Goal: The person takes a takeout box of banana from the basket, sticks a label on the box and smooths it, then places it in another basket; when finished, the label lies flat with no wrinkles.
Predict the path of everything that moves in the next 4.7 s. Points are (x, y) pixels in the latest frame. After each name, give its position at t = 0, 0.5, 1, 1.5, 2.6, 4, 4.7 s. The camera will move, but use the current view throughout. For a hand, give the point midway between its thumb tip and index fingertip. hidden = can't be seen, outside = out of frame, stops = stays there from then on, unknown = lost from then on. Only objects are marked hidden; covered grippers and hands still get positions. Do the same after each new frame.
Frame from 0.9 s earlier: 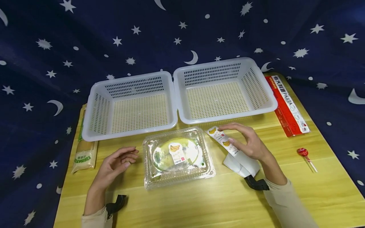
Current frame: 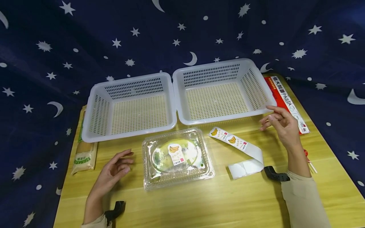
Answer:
clear plastic takeout box of bananas: (177, 158) (177, 158) (177, 158) (179, 158) (179, 159) (184, 156) (195, 127)
left hand: (131, 161) (143, 159) (147, 159) (153, 157) (153, 157) (153, 150) (162, 116)

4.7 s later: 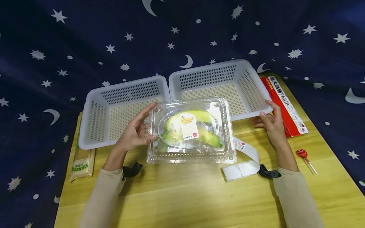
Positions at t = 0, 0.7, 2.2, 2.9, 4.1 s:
clear plastic takeout box of bananas: (190, 130) (200, 84) (213, 90) (216, 96) (218, 98)
left hand: (157, 120) (173, 78) (195, 81) (204, 88) (200, 97)

